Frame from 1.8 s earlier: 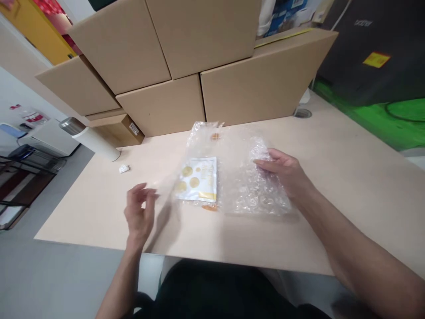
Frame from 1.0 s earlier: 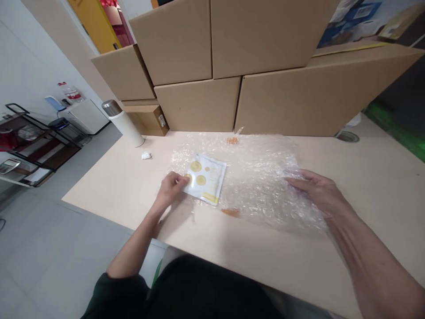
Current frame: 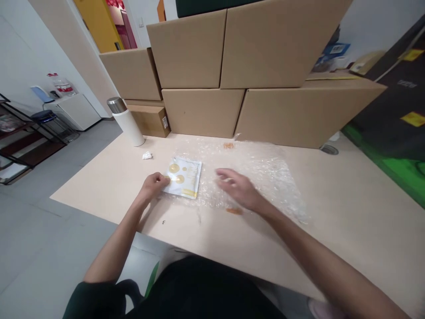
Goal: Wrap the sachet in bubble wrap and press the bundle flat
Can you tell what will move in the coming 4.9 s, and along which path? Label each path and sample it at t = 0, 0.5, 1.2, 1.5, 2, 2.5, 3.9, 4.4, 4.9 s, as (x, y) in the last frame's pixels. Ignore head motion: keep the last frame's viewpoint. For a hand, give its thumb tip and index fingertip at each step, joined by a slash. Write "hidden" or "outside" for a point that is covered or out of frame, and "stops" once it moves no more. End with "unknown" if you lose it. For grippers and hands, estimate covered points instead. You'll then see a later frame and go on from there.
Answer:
white sachet with gold circles: (183, 177) (212, 172) (215, 183) (234, 185) (256, 174) (257, 195) (241, 214) (237, 223) (237, 198)
clear bubble wrap sheet: (232, 175) (238, 174) (239, 174) (251, 172) (257, 168) (254, 182) (246, 208) (240, 202) (242, 206)
left hand: (170, 179)/(163, 183) (218, 176)/(212, 182) (209, 181)/(202, 170) (225, 171)/(226, 163) (276, 194)/(275, 174) (257, 186)/(269, 173) unknown
right hand: (218, 181)/(214, 174) (211, 169)/(203, 175) (218, 175)/(219, 184) (235, 168)/(228, 172) (268, 177)/(274, 163) (253, 174)/(254, 167) (275, 191)/(263, 171) (267, 207)/(257, 190) (267, 183)/(257, 168)

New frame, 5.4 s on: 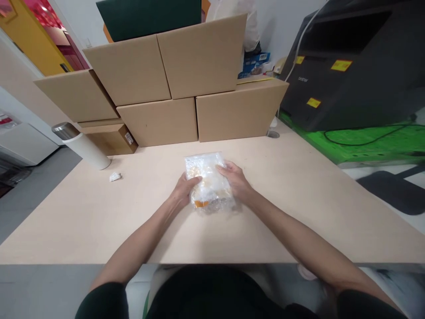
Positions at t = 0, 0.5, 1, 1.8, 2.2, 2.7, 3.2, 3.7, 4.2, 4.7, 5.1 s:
white sachet with gold circles: (207, 178) (208, 178) (207, 177) (209, 178) (210, 177) (208, 177) (210, 177) (207, 175) (208, 178) (184, 184) (190, 189)
clear bubble wrap sheet: (211, 183) (212, 183) (210, 182) (211, 182) (211, 181) (210, 181) (211, 181) (209, 179) (215, 179) (204, 178) (201, 181)
left hand: (204, 177)/(198, 171) (204, 179)/(192, 159) (206, 195)/(201, 166) (203, 199)/(198, 164) (207, 190)/(201, 165) (206, 192)/(212, 173) (206, 191)/(209, 172) (213, 197)/(207, 170) (195, 179)/(198, 165) (169, 201)/(152, 183) (142, 208)/(127, 199)
right hand: (215, 165)/(218, 162) (205, 184)/(207, 163) (207, 194)/(210, 164) (214, 202)/(215, 170) (213, 190)/(214, 171) (212, 193)/(212, 172) (224, 172)/(226, 161) (222, 166)/(216, 161) (214, 172)/(212, 165) (225, 174)/(225, 169) (240, 179)/(241, 174)

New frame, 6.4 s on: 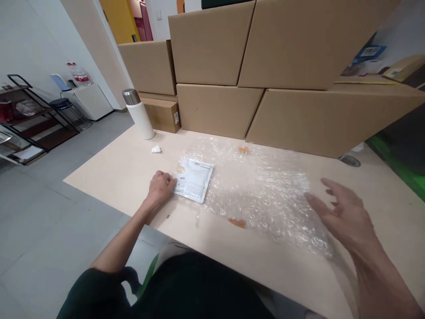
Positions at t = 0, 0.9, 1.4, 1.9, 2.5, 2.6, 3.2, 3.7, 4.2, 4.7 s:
white sachet with gold circles: hidden (203, 180) (227, 182) (237, 181) (276, 185) (274, 184) (290, 223) (256, 196) (246, 187) (245, 188)
clear bubble wrap sheet: hidden (242, 178) (253, 177) (260, 179) (278, 176) (276, 176) (285, 204) (257, 203) (248, 193) (246, 194)
right hand: (300, 193)/(305, 181) (211, 177)/(201, 180) (247, 188)/(241, 183) (244, 177)/(236, 188) (310, 190)/(303, 184) (288, 174)/(291, 178) (292, 189)/(284, 184) (273, 163)/(275, 171) (244, 187)/(246, 167) (250, 210)/(251, 171)

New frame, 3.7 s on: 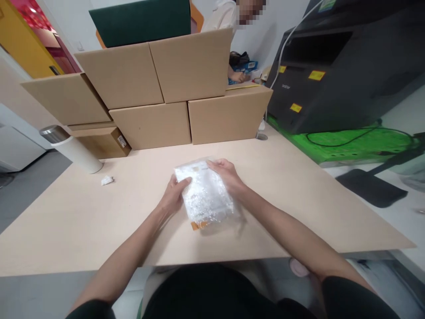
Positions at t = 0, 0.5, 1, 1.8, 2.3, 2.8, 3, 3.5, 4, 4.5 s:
clear bubble wrap sheet: (208, 197) (204, 191) (203, 193) (205, 191) (205, 190) stops
left hand: (192, 178)/(188, 171) (191, 177)/(178, 164) (197, 204)/(187, 171) (197, 209)/(193, 174) (197, 209)/(193, 175) (194, 202)/(190, 171) (194, 203)/(190, 171) (194, 202)/(189, 173) (193, 200)/(185, 171) (212, 210)/(214, 186)
right hand: (207, 160)/(214, 166) (197, 188)/(196, 170) (209, 205)/(202, 171) (215, 209)/(210, 174) (210, 200)/(203, 168) (212, 202)/(204, 169) (211, 202)/(204, 169) (209, 203)/(205, 171) (211, 201)/(206, 171) (218, 177)/(217, 176)

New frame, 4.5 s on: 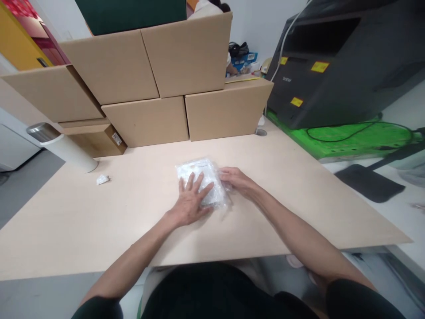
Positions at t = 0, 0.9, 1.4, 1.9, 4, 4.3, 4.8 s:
white sachet with gold circles: (201, 183) (164, 196) (169, 204) (172, 204) (170, 191) stops
clear bubble wrap sheet: (204, 186) (189, 191) (184, 193) (188, 197) (190, 182) (192, 182) (194, 185)
left hand: (210, 208)/(212, 184) (141, 215)/(125, 200) (111, 223)/(94, 215) (150, 210)/(149, 217) (188, 201)/(182, 195) (193, 212)/(188, 208) (154, 198)/(150, 189)
right hand: (217, 175)/(216, 174) (231, 162)/(234, 159) (235, 165)/(239, 161) (226, 173)/(234, 159) (191, 204)/(190, 210) (185, 198)/(179, 197) (170, 198)/(172, 199)

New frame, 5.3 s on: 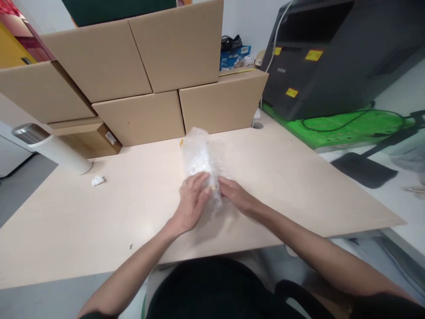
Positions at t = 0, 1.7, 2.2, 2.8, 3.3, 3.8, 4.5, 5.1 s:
white sachet with gold circles: (205, 177) (198, 191) (196, 182) stops
clear bubble wrap sheet: (203, 170) (202, 196) (200, 186) stops
left hand: (208, 190)/(210, 175) (190, 175)/(202, 180) (168, 168)/(179, 168) (190, 181)/(181, 164) (187, 205)/(183, 166) (185, 205)/(182, 163) (185, 202)/(183, 164) (195, 216)/(196, 173)
right hand: (213, 183)/(205, 187) (196, 159)/(204, 163) (203, 157)/(216, 164) (202, 177)/(202, 159) (212, 197)/(205, 162) (213, 196)/(205, 162) (213, 197)/(206, 162) (217, 170)/(213, 160)

